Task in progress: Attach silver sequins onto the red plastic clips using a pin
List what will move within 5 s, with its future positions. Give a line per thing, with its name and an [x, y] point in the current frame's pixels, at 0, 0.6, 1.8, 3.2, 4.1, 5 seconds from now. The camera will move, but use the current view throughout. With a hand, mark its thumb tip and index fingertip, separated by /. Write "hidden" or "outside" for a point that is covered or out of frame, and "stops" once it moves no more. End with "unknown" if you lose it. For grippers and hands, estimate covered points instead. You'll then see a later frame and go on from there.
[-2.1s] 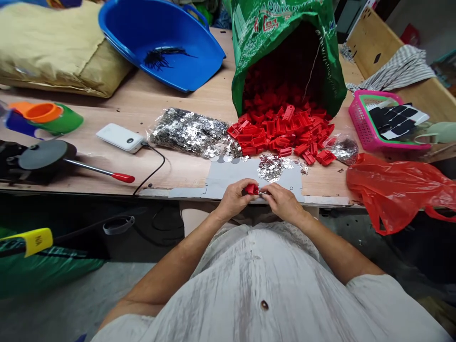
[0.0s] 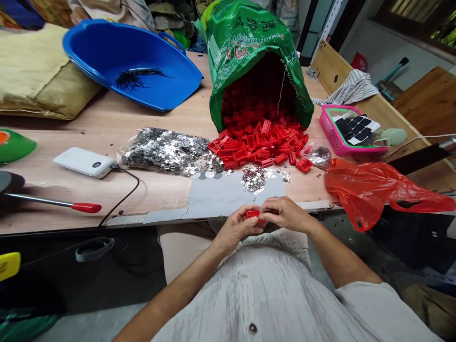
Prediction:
red plastic clip: [252, 214] [250, 217] [241, 217] [242, 223] [249, 221] [237, 213]
yellow-handled pin tool: hidden hidden [264, 207] [264, 203] [268, 209] [271, 186]
left hand: [257, 218]/[258, 207] [251, 224]/[248, 213] [246, 221]/[241, 201] [241, 215]/[248, 208] [253, 227]/[256, 215] [238, 218]/[239, 203]
right hand: [262, 213]/[263, 217] [290, 175]/[290, 176] [258, 211]/[257, 210] [251, 214]/[256, 211] [256, 218]/[259, 211] [265, 177]/[263, 178]

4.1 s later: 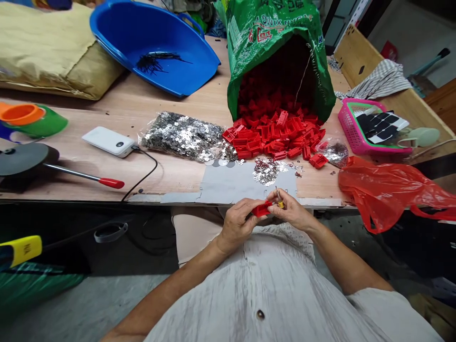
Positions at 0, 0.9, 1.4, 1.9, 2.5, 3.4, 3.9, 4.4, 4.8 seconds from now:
red plastic clip: [261, 209] [251, 200] [249, 198] [249, 194] [247, 196] [247, 196] [245, 196] [247, 203] [249, 203]
yellow-handled pin tool: [279, 200] [284, 178] [286, 168] [266, 198] [261, 198] [256, 199] [255, 198] hidden hidden
left hand: [264, 216]/[268, 204] [251, 205]/[251, 192] [248, 201]/[248, 185] [250, 196]/[251, 180] [253, 204]/[250, 188] [251, 203]/[256, 192] [253, 203]/[251, 193] [243, 195]/[244, 200] [244, 197]/[242, 207]
right hand: [268, 207]/[270, 201] [277, 169]/[275, 170] [277, 170]/[279, 172] [264, 198]/[259, 202] [268, 197]/[258, 187] [262, 201]/[255, 202] [260, 201]/[255, 198] [255, 209]/[246, 196] [260, 201]/[248, 197]

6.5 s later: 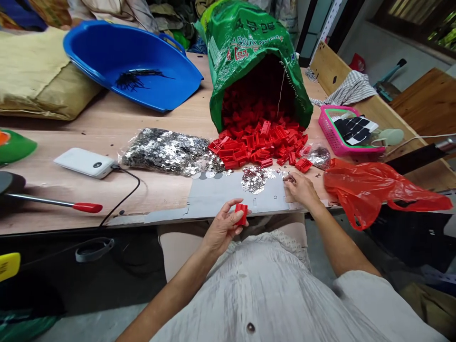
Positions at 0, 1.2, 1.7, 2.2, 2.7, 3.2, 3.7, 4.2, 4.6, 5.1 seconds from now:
red plastic clip: [242, 214] [241, 214] [241, 217] [239, 223] [239, 225] [244, 228] [245, 224] [248, 226] [245, 226] [242, 223]
yellow-handled pin tool: hidden hidden [274, 200] [261, 209] [262, 206] [263, 203] [264, 206] [265, 208] [265, 211] [264, 206]
left hand: [245, 211]/[242, 202] [247, 219]/[242, 207] [249, 223]/[241, 207] [239, 216]/[248, 210] [240, 216]/[248, 211] [243, 220]/[253, 201] [244, 214]/[253, 200] [256, 229]/[257, 211] [253, 228]/[256, 217] [249, 228]/[249, 215]
right hand: [287, 182]/[284, 180] [299, 184]/[298, 184] [263, 206]/[263, 206] [253, 210]/[245, 212] [252, 215]/[245, 217] [252, 213]/[256, 211] [254, 214]/[260, 210] [255, 217]/[262, 213] [254, 220]/[259, 213] [255, 214]/[254, 207]

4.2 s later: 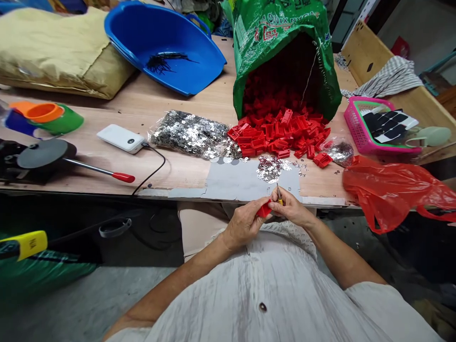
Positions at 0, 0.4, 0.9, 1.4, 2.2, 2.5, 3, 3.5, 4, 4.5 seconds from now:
red plastic clip: [264, 210] [261, 210] [258, 205] [254, 201] [251, 194] [254, 197] [249, 190] stops
yellow-handled pin tool: [279, 197] [279, 200] [278, 195] [276, 196] [272, 198] [272, 199] [268, 191] [260, 194] stops
left hand: [269, 216]/[272, 198] [266, 214]/[271, 204] [262, 213]/[263, 201] [259, 208]/[259, 196] [253, 198]/[254, 182] [257, 200]/[257, 182] [255, 197]/[256, 185] stops
right hand: [269, 204]/[276, 202] [268, 206]/[272, 201] [270, 201]/[267, 194] [272, 182]/[271, 184] [265, 200]/[260, 203] [262, 205]/[259, 202] [268, 195]/[260, 189] [265, 196]/[258, 195] stops

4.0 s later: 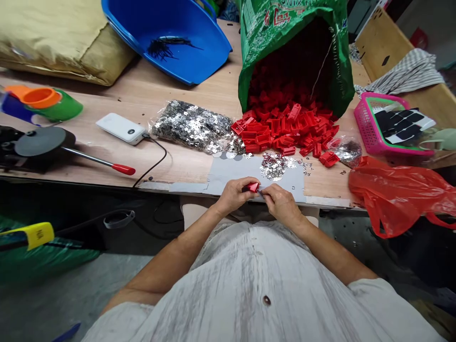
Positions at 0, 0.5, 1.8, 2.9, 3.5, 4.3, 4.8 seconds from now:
red plastic clip: [253, 187] [253, 187] [254, 186] [254, 188] [254, 188] [255, 198] [255, 201]
left hand: [258, 195]/[259, 186] [259, 195]/[259, 186] [258, 196]/[260, 185] [258, 196]/[260, 186] [257, 196]/[260, 186] [251, 189]/[250, 195] [251, 190]/[253, 198]

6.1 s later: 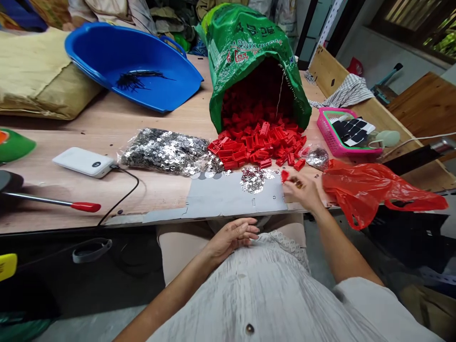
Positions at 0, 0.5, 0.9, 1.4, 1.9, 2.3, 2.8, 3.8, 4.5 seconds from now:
red plastic clip: [285, 176] [246, 221] [245, 222] [240, 215] [234, 215] [236, 217] [237, 226] [241, 222] [242, 222]
yellow-handled pin tool: hidden hidden hidden hidden [295, 174] [265, 206] [261, 206] [254, 206] [248, 207]
left hand: [249, 224]/[255, 221] [246, 219]/[250, 209] [242, 216]/[248, 207] [238, 217]/[241, 199] [232, 213]/[237, 203] [236, 211]/[241, 205] [239, 215]/[243, 218] [239, 213]/[242, 213] [241, 213]/[245, 212]
right hand: [286, 184]/[286, 185] [281, 194]/[278, 192] [286, 183]/[285, 182] [288, 181]/[285, 180] [288, 175]/[287, 174] [259, 210]/[257, 210] [253, 215]/[243, 217] [250, 209]/[252, 213] [252, 210]/[253, 213]

